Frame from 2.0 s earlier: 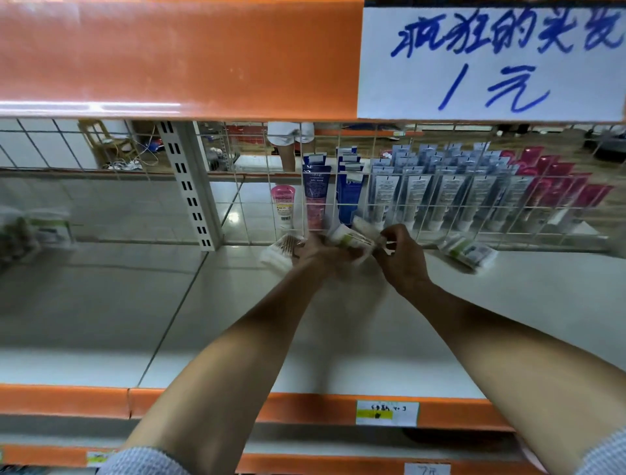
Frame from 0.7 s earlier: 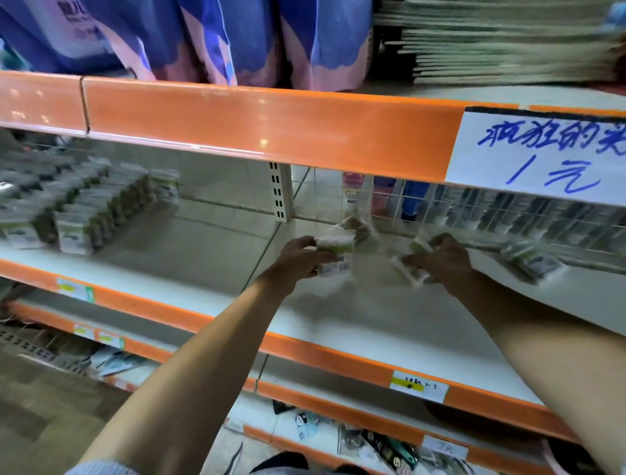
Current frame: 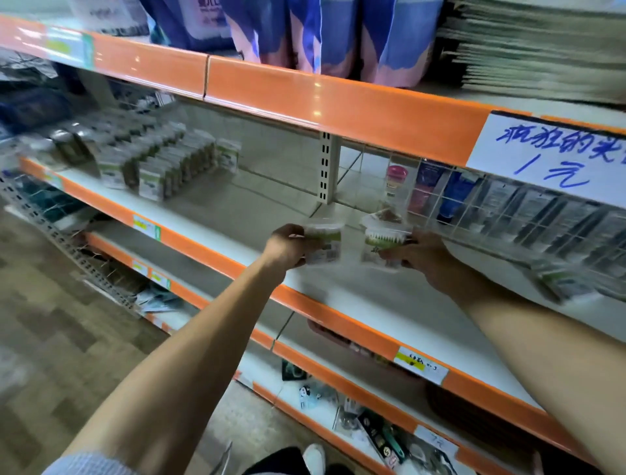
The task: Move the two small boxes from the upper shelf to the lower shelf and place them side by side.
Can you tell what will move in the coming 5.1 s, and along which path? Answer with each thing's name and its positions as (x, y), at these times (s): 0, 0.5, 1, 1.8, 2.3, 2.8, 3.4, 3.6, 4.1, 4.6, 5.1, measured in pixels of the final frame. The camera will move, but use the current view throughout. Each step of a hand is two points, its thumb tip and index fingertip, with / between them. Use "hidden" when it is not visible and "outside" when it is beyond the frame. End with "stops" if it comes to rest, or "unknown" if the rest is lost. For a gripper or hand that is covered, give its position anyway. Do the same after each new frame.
green-and-white cotton swab pack: (323, 243) (252, 261) (173, 248) (167, 192) (188, 159) (197, 149) (212, 152) (214, 154) (211, 156) (211, 156) hidden
green-and-white cotton swab pack: (384, 244) (311, 265) (240, 251) (218, 205) (224, 198) (224, 193) (226, 196) (226, 195) (231, 185) (226, 165) (223, 164)
left hand: (322, 245)/(310, 236) (255, 262)/(246, 255) (182, 252)/(168, 245) (179, 198)/(168, 189) (191, 164)/(196, 158) (212, 152)/(208, 151) (223, 158)/(216, 151) (223, 161)/(218, 152) (231, 169)/(219, 163) (200, 175)/(208, 178) (196, 182)/(205, 181)
right hand: (381, 260)/(387, 241) (311, 275)/(313, 256) (234, 259)/(239, 244) (211, 212)/(217, 199) (216, 203)/(226, 190) (217, 197)/(227, 184) (220, 201)/(230, 189) (221, 200)/(230, 188) (224, 192)/(237, 182) (219, 175)/(229, 164) (216, 171)/(232, 161)

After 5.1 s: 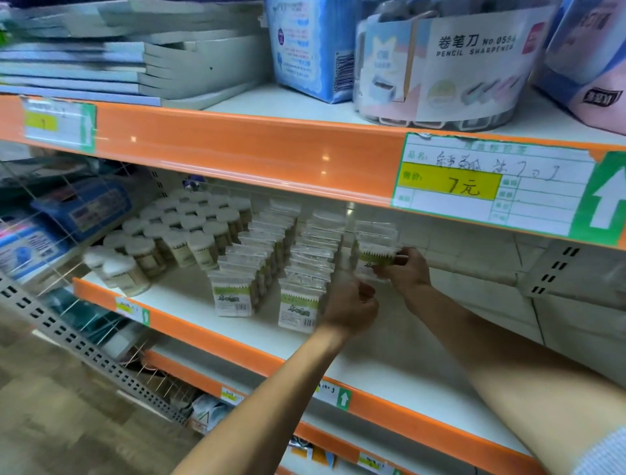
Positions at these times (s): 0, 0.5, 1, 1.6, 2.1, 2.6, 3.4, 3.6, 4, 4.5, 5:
green-and-white cotton swab pack: outside outside outside outside outside outside outside outside outside outside (621, 312)
left hand: (373, 300)/(371, 290) (378, 301)/(385, 303) (425, 320)/(429, 333) (613, 379)/outside outside outside outside outside outside outside outside
right hand: (372, 270)/(390, 253) (373, 269)/(391, 253) (441, 308)/(448, 294) outside outside outside outside outside outside outside outside

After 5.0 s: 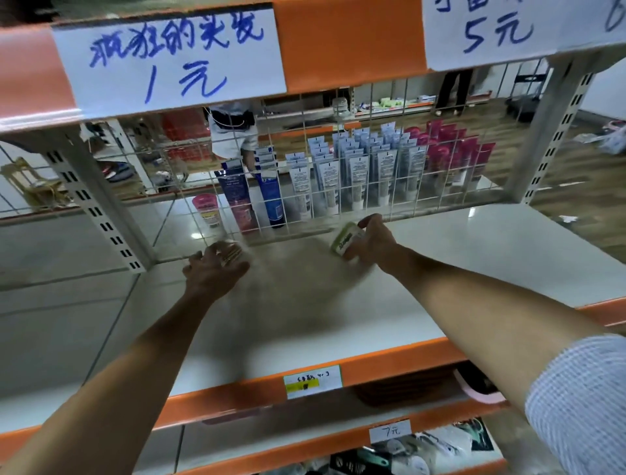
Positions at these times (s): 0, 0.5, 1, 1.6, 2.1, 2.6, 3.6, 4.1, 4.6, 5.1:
green-and-white cotton swab pack: (228, 255) (233, 252) (217, 265) (186, 318) (80, 398) outside outside outside outside outside
green-and-white cotton swab pack: (347, 241) (290, 260) (264, 263) (248, 271) (163, 330) outside outside outside outside outside
left hand: (247, 264)/(219, 248) (241, 257)/(220, 243) (204, 255)/(221, 261) (191, 338)/(189, 333) (63, 408)/(78, 395) outside outside outside outside outside
right hand: (342, 257)/(361, 229) (282, 264)/(304, 248) (260, 277)/(267, 264) (246, 279)/(251, 266) (164, 345)/(161, 326) outside outside outside outside outside

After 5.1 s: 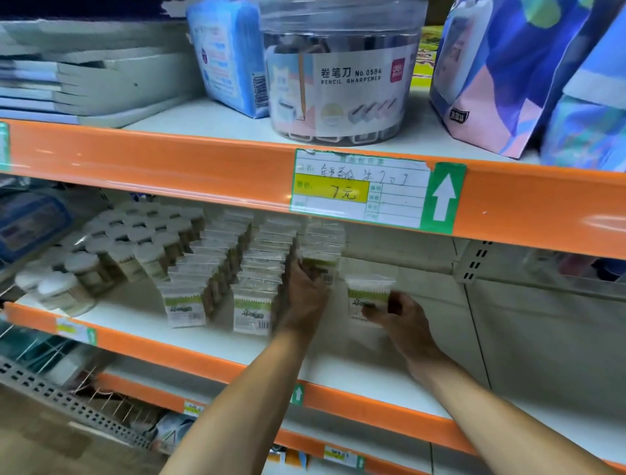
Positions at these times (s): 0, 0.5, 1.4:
green-and-white cotton swab pack: (369, 298) (345, 279) (319, 278)
left hand: (319, 278)/(304, 257) (317, 301)/(299, 270) (318, 343)/(311, 314)
right hand: (364, 310)/(371, 297) (338, 292)/(350, 286) (318, 286)/(334, 278)

